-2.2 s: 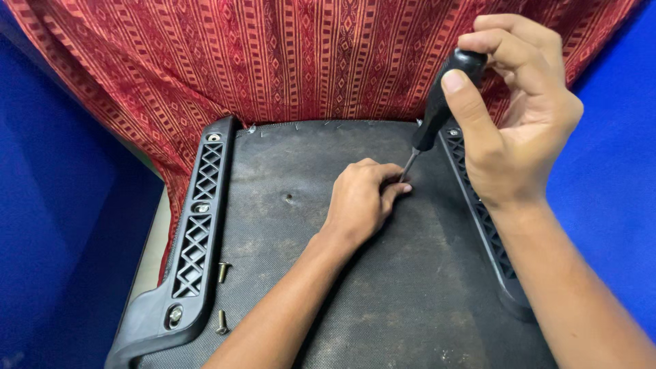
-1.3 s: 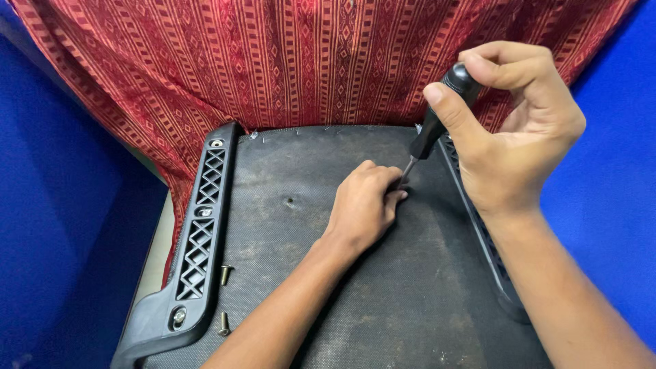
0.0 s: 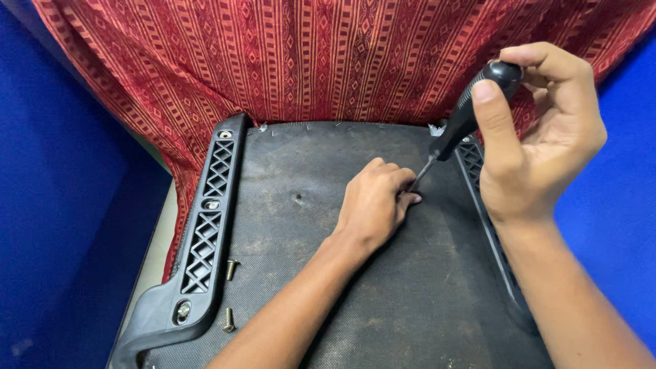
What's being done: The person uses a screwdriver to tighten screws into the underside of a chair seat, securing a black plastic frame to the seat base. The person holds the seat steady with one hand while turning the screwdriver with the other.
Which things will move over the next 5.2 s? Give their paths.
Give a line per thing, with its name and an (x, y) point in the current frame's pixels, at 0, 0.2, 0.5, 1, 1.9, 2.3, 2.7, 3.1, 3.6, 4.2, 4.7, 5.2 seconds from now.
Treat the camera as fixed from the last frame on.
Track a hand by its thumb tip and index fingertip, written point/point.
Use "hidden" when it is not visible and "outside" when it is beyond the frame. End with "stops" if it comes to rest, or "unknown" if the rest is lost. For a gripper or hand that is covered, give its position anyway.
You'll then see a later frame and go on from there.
black-handled screwdriver: (462, 122) (466, 124) (459, 123) (466, 123) (461, 124) (454, 124) (447, 121) (452, 126) (454, 124) (457, 122) (459, 124) (452, 123)
left hand: (418, 196)/(411, 187) (420, 196)/(410, 188) (409, 200)/(413, 181) (409, 195)/(409, 190) (414, 198)/(414, 187) (418, 200)/(412, 191) (409, 195)/(426, 161) (409, 194)/(426, 170) (410, 201)/(420, 174) (408, 199)/(417, 180) (421, 199)/(411, 184) (417, 185)/(424, 171)
right hand: (483, 79)/(509, 65) (504, 82)/(514, 64) (494, 93)/(503, 64) (493, 78)/(501, 64) (472, 79)/(492, 65) (470, 81)/(489, 66) (473, 87)/(496, 65) (462, 98)/(510, 73) (474, 84)/(498, 62) (477, 87)/(506, 60) (481, 87)/(515, 65) (460, 95)/(502, 64)

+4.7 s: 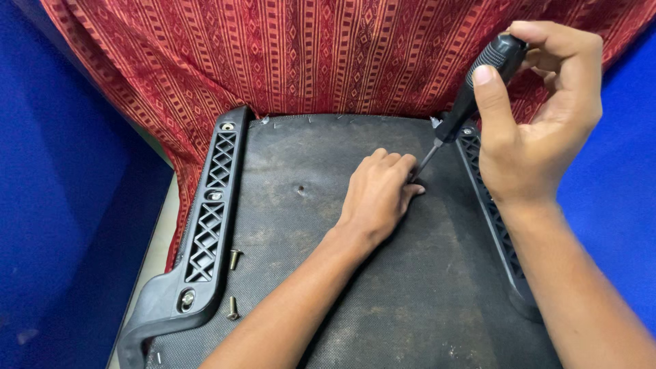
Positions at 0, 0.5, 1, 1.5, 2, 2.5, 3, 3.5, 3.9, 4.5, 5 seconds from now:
black-handled screwdriver: (461, 109) (454, 107) (460, 109) (455, 106) (453, 107) (444, 100) (464, 109) (451, 101) (433, 109) (428, 108) (438, 106)
left hand: (422, 187)/(413, 173) (418, 173)/(425, 159) (423, 178)/(418, 161) (413, 180)/(417, 165) (415, 180)/(416, 170) (415, 174)/(422, 155) (417, 174)/(420, 161) (404, 189)/(410, 169) (399, 188)/(411, 170) (418, 181)/(409, 167) (408, 182)/(413, 163)
right hand: (483, 70)/(517, 48) (462, 79)/(504, 47) (455, 96)/(513, 51) (462, 82)/(510, 40) (471, 81)/(505, 41) (474, 67)/(495, 29) (482, 94)/(516, 52) (462, 93)/(503, 43) (424, 105)/(476, 49) (426, 104)/(480, 50) (439, 91)/(490, 42)

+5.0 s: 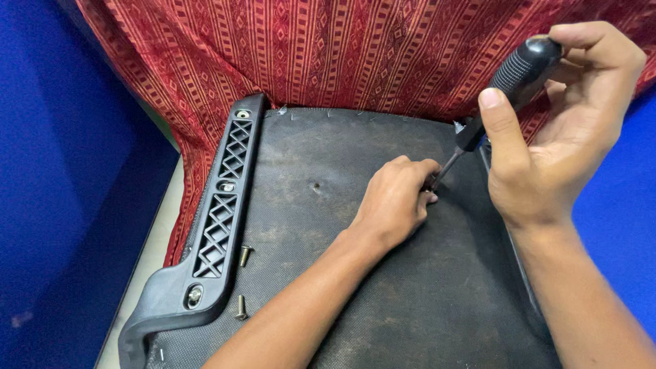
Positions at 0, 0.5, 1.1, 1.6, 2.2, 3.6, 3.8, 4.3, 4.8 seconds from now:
black-handled screwdriver: (485, 119) (491, 124) (482, 120) (484, 119) (488, 124) (495, 120) stops
left hand: (431, 192)/(438, 173) (440, 191)/(435, 181) (442, 197)/(432, 186) (438, 184)/(455, 158) (443, 184)/(450, 164) (442, 187)/(452, 162) (441, 188)/(446, 174) (437, 199)/(442, 175) (438, 195)/(435, 179)
right hand: (487, 102)/(556, 55) (498, 101)/(567, 65) (499, 95)/(546, 56) (514, 86)/(541, 58) (503, 109)/(562, 65) (529, 83)/(564, 53) (526, 96)/(576, 59) (539, 86)/(567, 55) (523, 82)/(569, 60)

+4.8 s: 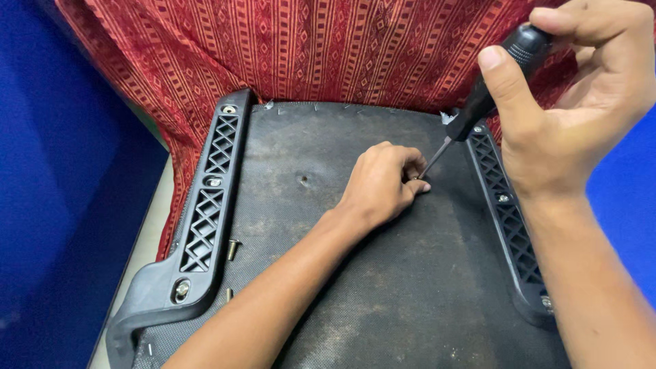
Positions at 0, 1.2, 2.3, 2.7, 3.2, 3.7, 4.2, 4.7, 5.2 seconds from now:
left hand: (426, 185)/(422, 169) (433, 174)/(437, 164) (430, 178)/(437, 166) (430, 180)/(433, 170) stops
right hand: (498, 66)/(542, 42) (517, 49)/(543, 40) (536, 66)/(541, 26) (521, 69)/(543, 56) (533, 37)/(535, 24) (514, 41)/(540, 37) (534, 31)/(534, 14) (517, 45)/(537, 41) (526, 32)/(522, 9)

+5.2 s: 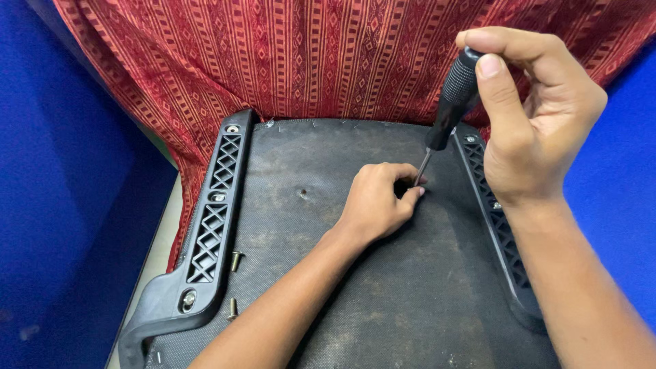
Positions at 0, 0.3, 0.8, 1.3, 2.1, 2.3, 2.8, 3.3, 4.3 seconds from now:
black-handled screwdriver: (448, 116) (453, 123) (454, 120) (458, 121) (445, 118) (453, 122) (460, 119) (456, 117) (462, 121)
left hand: (419, 188)/(422, 181) (420, 189)/(422, 182) (420, 193)/(418, 185) (425, 188)/(417, 181) (423, 191)/(411, 185) (421, 193)/(411, 188) (424, 198)/(409, 187) (411, 198)/(419, 187) (412, 198)/(423, 179)
right hand: (487, 54)/(482, 35) (463, 67)/(490, 59) (479, 69)/(496, 55) (478, 72)/(506, 67) (467, 68)/(485, 49) (470, 84)/(497, 71) (492, 69)/(512, 57) (492, 62)/(506, 54) (481, 87)/(521, 74)

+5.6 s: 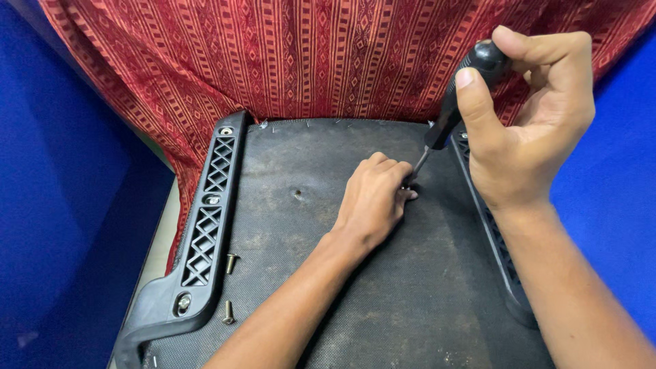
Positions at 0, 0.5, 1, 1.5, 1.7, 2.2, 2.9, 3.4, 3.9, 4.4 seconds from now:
black-handled screwdriver: (448, 118) (448, 119) (445, 113) (452, 114) (447, 119) (440, 121) (435, 117) (511, 157) (398, 260) (393, 265)
left hand: (413, 189)/(409, 178) (417, 183)/(414, 177) (416, 196)/(410, 176) (421, 191)/(408, 177) (423, 194)/(408, 176) (420, 187)/(407, 169) (419, 190)/(405, 174) (411, 174)/(400, 174) (350, 176)/(350, 179) (320, 225)/(312, 224)
right hand: (463, 70)/(502, 58) (471, 62)/(495, 65) (490, 43)/(475, 35) (478, 52)/(485, 40) (470, 56)/(479, 31) (429, 75)/(450, 40) (416, 102)/(454, 26) (532, 128)/(630, 72) (382, 203)/(390, 173) (370, 209)/(378, 177)

